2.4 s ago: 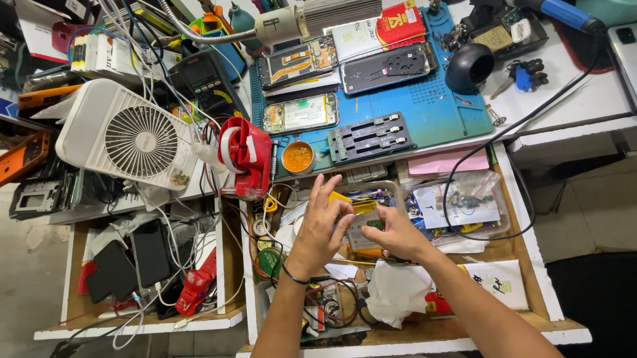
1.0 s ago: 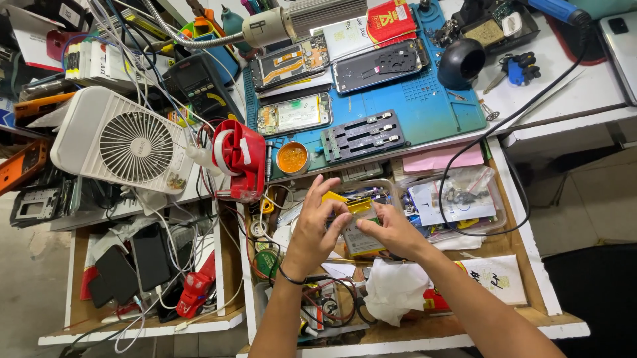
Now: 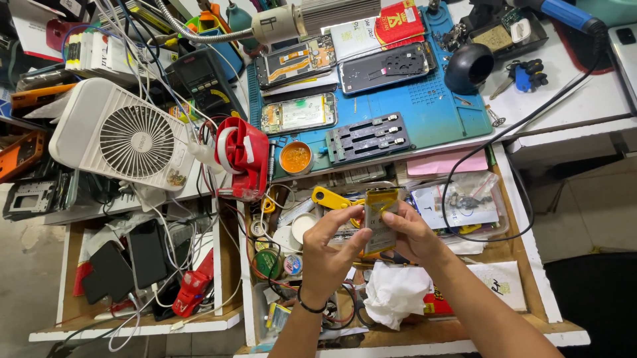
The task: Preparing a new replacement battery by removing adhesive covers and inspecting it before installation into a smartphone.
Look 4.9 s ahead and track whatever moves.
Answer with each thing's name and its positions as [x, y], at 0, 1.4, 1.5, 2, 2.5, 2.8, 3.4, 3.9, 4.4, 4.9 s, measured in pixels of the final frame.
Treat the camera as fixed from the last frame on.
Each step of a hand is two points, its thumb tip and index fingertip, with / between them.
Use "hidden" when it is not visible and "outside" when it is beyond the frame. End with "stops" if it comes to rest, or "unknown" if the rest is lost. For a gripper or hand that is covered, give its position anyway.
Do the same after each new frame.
silver and yellow phone battery: [380, 219] [369, 231] [368, 228] [376, 193] [379, 191] [381, 190] [386, 187] stops
left hand: [369, 230]/[362, 208] [351, 235]/[365, 236] [346, 230]/[362, 234] [333, 203]/[337, 195] [354, 208]/[352, 200] [356, 198]/[355, 195] [357, 196]/[357, 190] [363, 196]/[362, 193] [353, 196]/[354, 201] [354, 197]/[350, 185]
right hand: [385, 216]/[366, 212] [389, 212]/[357, 231] [387, 213]/[362, 226] [393, 198]/[381, 198] [387, 197]/[375, 190] [389, 197]/[377, 189] [394, 191]/[382, 184] [391, 193]/[382, 187] [393, 190]/[379, 191] [395, 189]/[380, 187]

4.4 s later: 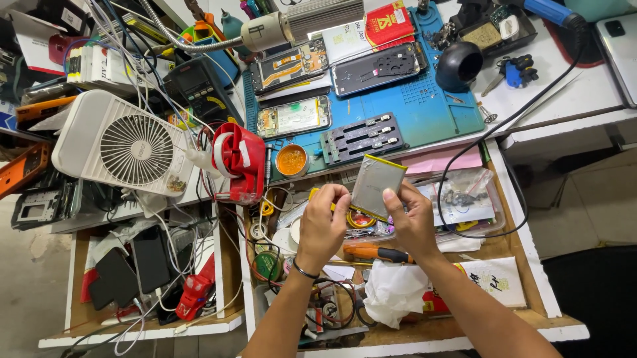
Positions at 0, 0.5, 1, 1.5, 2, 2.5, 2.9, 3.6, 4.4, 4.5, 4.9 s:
left hand: [347, 197]/[348, 201] [347, 198]/[343, 186] [355, 198]/[354, 195] [348, 203]/[354, 207] [358, 206]/[363, 208] [350, 202]/[356, 193] [347, 202]/[364, 181] [347, 199]/[359, 172] [341, 190]/[355, 166] [339, 190]/[354, 164] [334, 204]/[342, 165]
right hand: [385, 190]/[372, 191] [387, 188]/[373, 187] [385, 193]/[375, 185] [394, 193]/[373, 185] [397, 188]/[380, 190] [385, 183]/[374, 193] [384, 185]/[371, 199] [381, 189]/[376, 207] stops

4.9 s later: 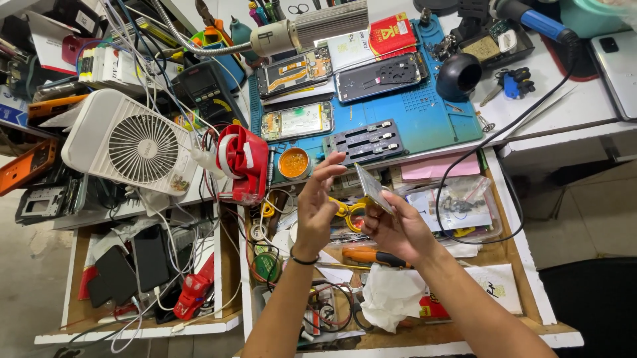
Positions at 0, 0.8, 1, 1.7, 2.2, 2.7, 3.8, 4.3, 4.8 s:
silver and yellow phone battery: [373, 190] [362, 192] [378, 202] [386, 212] [386, 217] [383, 216] [383, 216] [401, 236] [404, 216]
left hand: [338, 204]/[347, 166] [354, 192]/[355, 184] [370, 203]/[370, 194] [364, 201]/[365, 178] [368, 207]/[374, 199] [364, 202]/[368, 199] [346, 184]/[349, 181] [428, 142]/[429, 147] [418, 170]/[422, 167]
right hand: [385, 189]/[378, 208] [411, 188]/[392, 219] [391, 190]/[379, 194] [384, 196]/[380, 195] [377, 199]/[377, 202] [376, 204]/[375, 203] [376, 205]/[375, 202] [390, 221]/[392, 223] [399, 198]/[396, 197]

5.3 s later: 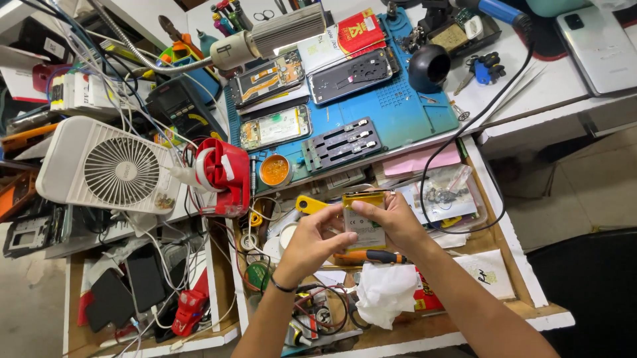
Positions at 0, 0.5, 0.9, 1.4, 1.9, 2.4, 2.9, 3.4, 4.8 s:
silver and yellow phone battery: [364, 220] [347, 206] [346, 202] [352, 193] [360, 199] stops
left hand: [355, 239]/[348, 206] [345, 225]/[323, 193] [355, 234]/[335, 207] [326, 203]/[341, 183] [347, 193]/[342, 180] [346, 183]/[343, 175] [347, 182]/[344, 176] [342, 179]/[340, 179] [340, 179]/[340, 176]
right hand: [355, 207]/[354, 204] [347, 214]/[342, 207] [351, 209]/[339, 198] [363, 194]/[363, 182] [354, 194]/[355, 201] [353, 202]/[354, 205] [353, 199]/[353, 208] stops

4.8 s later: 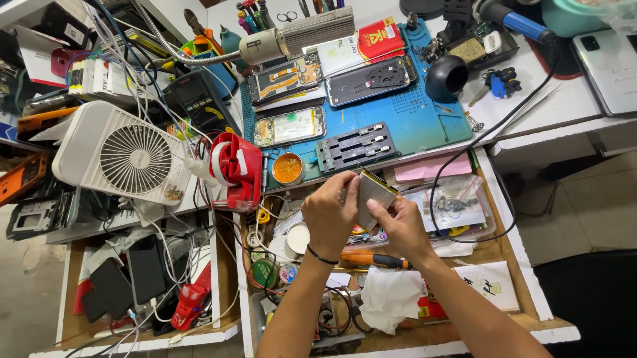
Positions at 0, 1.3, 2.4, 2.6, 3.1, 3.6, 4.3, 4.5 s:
silver and yellow phone battery: [372, 200] [366, 203] [375, 195] [371, 198] [362, 204] [360, 209] [347, 244] [357, 237]
left hand: [358, 179]/[358, 177] [352, 181]/[356, 180] [368, 202]/[371, 200] [380, 211]/[383, 209] [378, 222]/[381, 217] [366, 215]/[369, 213] [418, 144]/[415, 148] [424, 139]/[425, 141]
right hand: [367, 203]/[367, 212] [366, 204]/[364, 212] [373, 201]/[360, 180] [385, 193]/[360, 182] [383, 208]/[355, 195] [378, 212]/[352, 196] [354, 233]/[346, 220] [356, 231]/[346, 229]

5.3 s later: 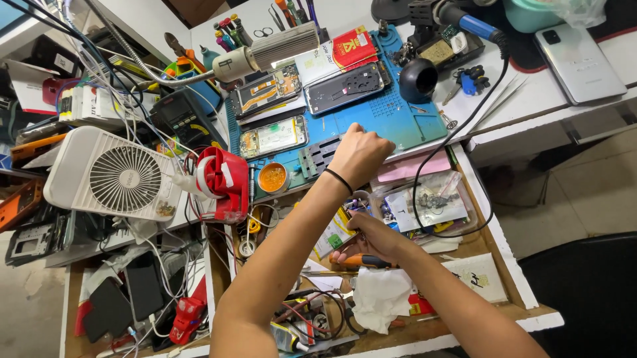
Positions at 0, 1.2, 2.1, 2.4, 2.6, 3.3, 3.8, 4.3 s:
silver and yellow phone battery: [335, 234] [342, 220] [340, 218] [342, 213] [337, 217] [323, 223] stops
left hand: [376, 154]/[379, 163] [395, 130]/[381, 131] [305, 174]/[290, 143] [294, 216]/[317, 204] [299, 213]/[318, 201] [291, 208]/[303, 203] [287, 210]/[300, 205] [284, 211]/[298, 207]
right hand: [347, 227]/[330, 220] [357, 218]/[337, 215] [362, 212]/[331, 203] [366, 208]/[336, 195] [361, 218]/[332, 203] [368, 213]/[327, 214] stops

